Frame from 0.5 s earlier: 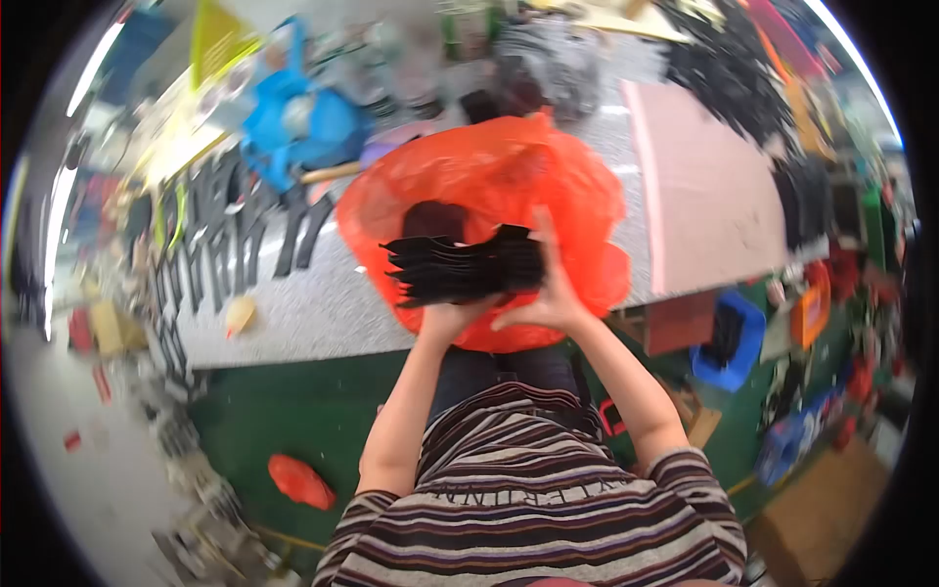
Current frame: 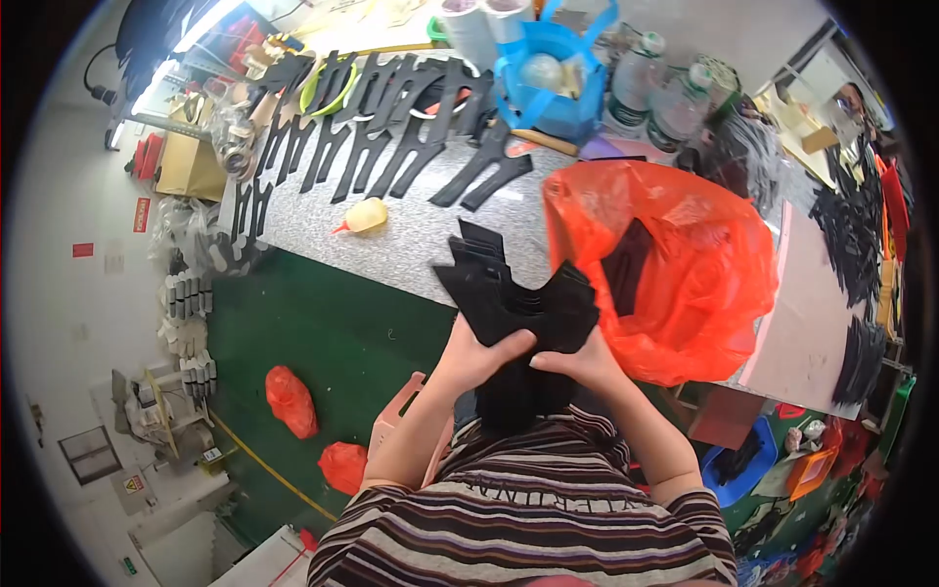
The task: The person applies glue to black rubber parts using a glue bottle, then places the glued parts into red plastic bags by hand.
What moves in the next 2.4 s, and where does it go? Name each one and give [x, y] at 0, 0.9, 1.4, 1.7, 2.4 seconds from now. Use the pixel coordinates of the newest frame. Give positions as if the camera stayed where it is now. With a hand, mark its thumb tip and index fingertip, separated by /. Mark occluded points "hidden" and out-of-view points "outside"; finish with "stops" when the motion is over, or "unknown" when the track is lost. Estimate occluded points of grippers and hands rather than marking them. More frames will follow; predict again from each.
stack of black rubber parts: [521, 323] [439, 264] [290, 233] [295, 219] [278, 217]
yellow glue bottle with red nozzle: [364, 217] [371, 227] [216, 242] [213, 233] [248, 184]
left hand: [531, 340]/[508, 295] [369, 245]/[368, 221] [210, 242]/[221, 231] [210, 234]/[216, 223] [251, 180]/[252, 175]
right hand: [531, 364]/[536, 311] [449, 273]/[444, 276] [290, 223]/[301, 233] [291, 220]/[315, 220] [289, 209]/[294, 192]

